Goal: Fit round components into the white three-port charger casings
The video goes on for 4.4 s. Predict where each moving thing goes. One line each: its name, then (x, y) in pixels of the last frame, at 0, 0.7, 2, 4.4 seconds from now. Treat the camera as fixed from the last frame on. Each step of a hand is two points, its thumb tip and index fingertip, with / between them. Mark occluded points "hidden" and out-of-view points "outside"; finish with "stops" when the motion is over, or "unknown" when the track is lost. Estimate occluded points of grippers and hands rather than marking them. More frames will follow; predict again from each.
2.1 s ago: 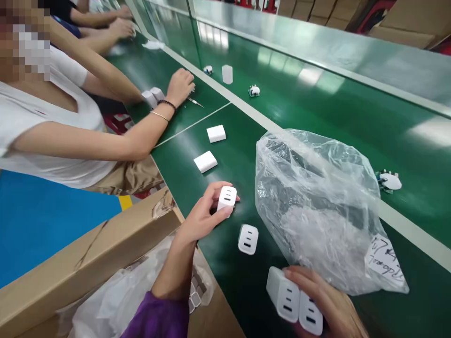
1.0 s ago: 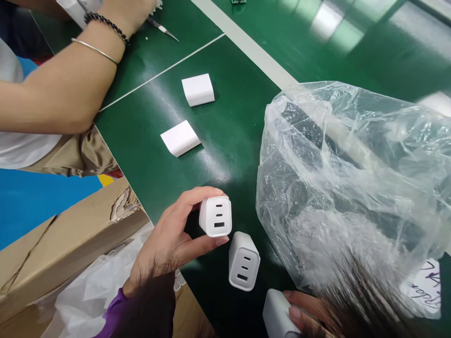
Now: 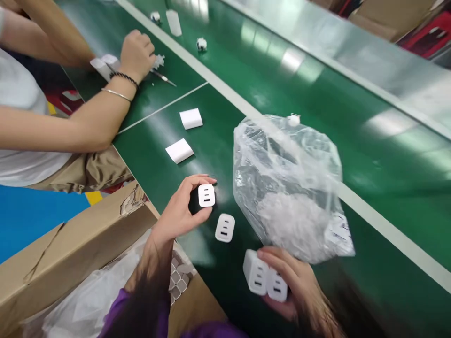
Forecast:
white three-port charger casing: (206, 195) (209, 202) (163, 153) (275, 285)
white three-port charger casing: (191, 118) (191, 118) (188, 119) (313, 290)
white three-port charger casing: (180, 150) (180, 150) (209, 132) outside
white three-port charger casing: (256, 273) (234, 233) (212, 159) outside
white three-port charger casing: (277, 286) (242, 233) (223, 169) outside
left hand: (208, 204)/(209, 185) (214, 208)/(215, 182) (169, 153)/(157, 137) outside
right hand: (261, 289)/(254, 254) (225, 266)/(234, 221) (180, 121)/(184, 100) outside/(298, 294)

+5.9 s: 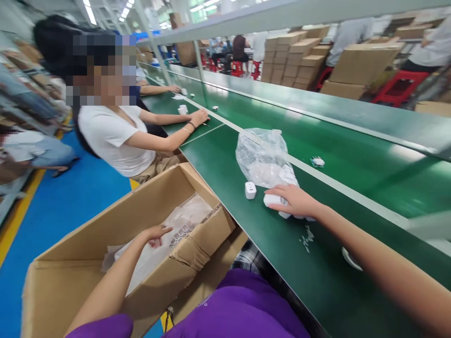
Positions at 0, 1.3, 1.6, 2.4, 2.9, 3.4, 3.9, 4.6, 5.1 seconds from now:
white three-port charger casing: (273, 200) (330, 202) (332, 198) (394, 250) (389, 265) (390, 269) (389, 264) (395, 268) (378, 259)
white three-port charger casing: (285, 213) hidden hidden (274, 204) stops
white three-port charger casing: (310, 218) (309, 208) stops
right hand: (266, 203)/(262, 194) (319, 237)/(312, 236) (314, 237)/(310, 239) (423, 270)/(416, 269) (422, 271)/(418, 271) (410, 269)/(407, 268) (413, 268)/(409, 269) (415, 270)/(409, 269) (409, 269)/(406, 268)

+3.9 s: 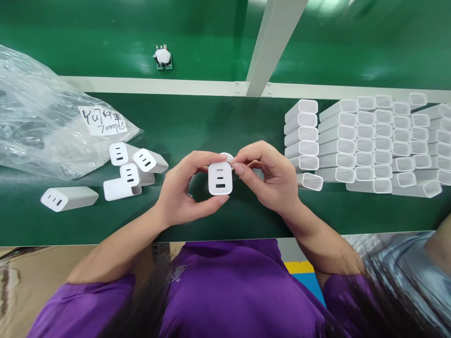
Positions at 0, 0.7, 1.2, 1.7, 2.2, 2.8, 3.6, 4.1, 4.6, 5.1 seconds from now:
white three-port charger casing: (220, 178) (221, 183) (208, 186) (209, 186) (208, 185) (197, 174) (197, 171) (195, 169) (211, 184) (210, 188)
small white tape roll: (225, 159) (225, 159) (225, 159) (225, 159) (225, 159) (225, 159) (229, 165) (241, 162) (240, 177) (235, 182)
left hand: (226, 197)/(226, 159) (220, 197)/(220, 167) (220, 180)/(219, 171) (219, 170)/(228, 166) (217, 170)/(226, 166) (212, 168)/(207, 160) (223, 181)/(210, 160) (222, 176)/(216, 151) (218, 174)/(221, 168) (217, 185)/(214, 178)
right hand: (235, 165)/(233, 169) (236, 167)/(232, 169) (234, 168)/(230, 171) (235, 168)/(227, 167) (233, 168)/(229, 168) (245, 155)/(241, 157) (229, 165)/(219, 155) (234, 155)/(238, 151) (232, 170)/(226, 165) (227, 176)/(223, 174)

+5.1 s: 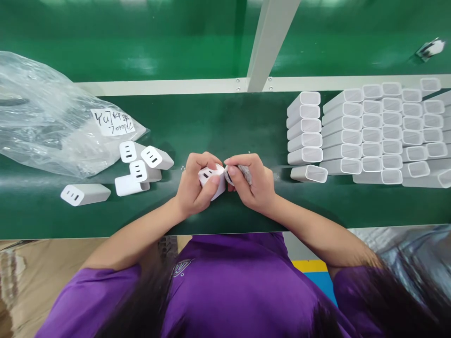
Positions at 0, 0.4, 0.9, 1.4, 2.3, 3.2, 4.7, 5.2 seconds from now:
white three-port charger casing: (213, 180) (212, 179) (211, 174) (207, 173) (212, 169) (160, 38) outside outside
white three-port charger casing: (156, 158) (156, 158) (156, 158) (156, 158) (156, 158) (156, 158) (214, 160) (213, 163)
small white tape roll: (237, 175) (238, 178) (248, 170) (246, 171) (249, 167) (225, 180) (247, 174) (247, 174)
left hand: (220, 177)/(216, 170) (223, 182)/(216, 176) (235, 191)/(219, 156) (230, 182)/(220, 154) (223, 176)/(219, 156) (166, 44)/(149, 22) (222, 171)/(216, 142) (213, 170)/(221, 142)
right hand: (229, 168)/(225, 166) (229, 171)/(224, 168) (226, 167)/(222, 163) (226, 174)/(218, 165) (224, 167)/(226, 164) (210, 178)/(204, 178) (220, 176)/(210, 157) (224, 169)/(213, 151)

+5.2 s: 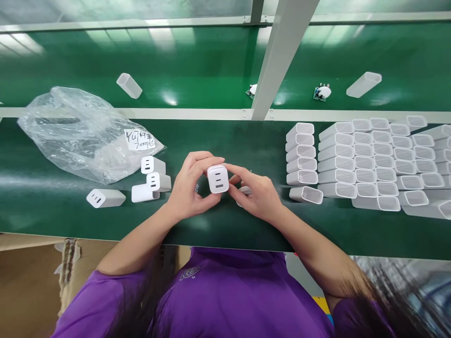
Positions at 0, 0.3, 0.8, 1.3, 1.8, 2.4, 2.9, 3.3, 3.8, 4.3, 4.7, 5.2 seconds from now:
white three-port charger casing: (218, 178) (216, 177) (216, 170) (220, 174) (216, 191) (216, 192) (211, 192) (216, 179) (215, 171) (216, 172) (225, 183) (228, 183)
left hand: (217, 185)/(225, 162) (219, 184)/(225, 162) (220, 181)/(215, 159) (224, 185)/(221, 156) (229, 175)/(232, 174) (230, 179)/(238, 175) (229, 179)/(235, 179) (221, 176)/(226, 162) (225, 177)/(218, 153) (221, 171)/(217, 156) (230, 186)/(234, 162) (230, 188)/(236, 163)
right hand: (227, 184)/(219, 168) (230, 181)/(220, 167) (256, 170)/(252, 170) (256, 169)/(255, 176) (251, 167)/(253, 168) (235, 170)/(236, 171) (234, 173)/(235, 176) (232, 173)/(237, 175) (235, 170)/(235, 172) (236, 169)/(234, 172) (233, 175)/(229, 177) (237, 175)/(232, 176)

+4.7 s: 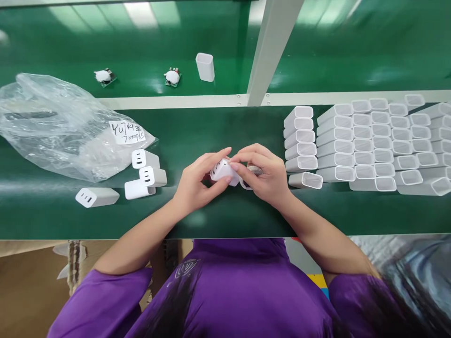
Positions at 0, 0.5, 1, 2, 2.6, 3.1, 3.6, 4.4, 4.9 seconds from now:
white three-port charger casing: (225, 173) (227, 173) (225, 174) (224, 174) (221, 168) (214, 169) (217, 178) (221, 182) (221, 184)
small white tape roll: (249, 178) (249, 178) (249, 178) (249, 178) (249, 178) (243, 167) (246, 168) (235, 175) hidden
left hand: (229, 176)/(232, 151) (229, 178)/(235, 151) (229, 176)/(238, 152) (228, 178)/(232, 150) (220, 165)/(227, 143) (212, 158)/(215, 151) (225, 172)/(223, 163) (228, 175)/(224, 173) (227, 177)/(225, 178)
right hand: (232, 164)/(228, 167) (236, 164)/(231, 166) (234, 165)/(229, 166) (236, 167)/(225, 167) (231, 167)/(220, 158) (248, 136)/(236, 151) (240, 160)/(234, 153) (238, 170)/(225, 168) (235, 174)/(221, 175)

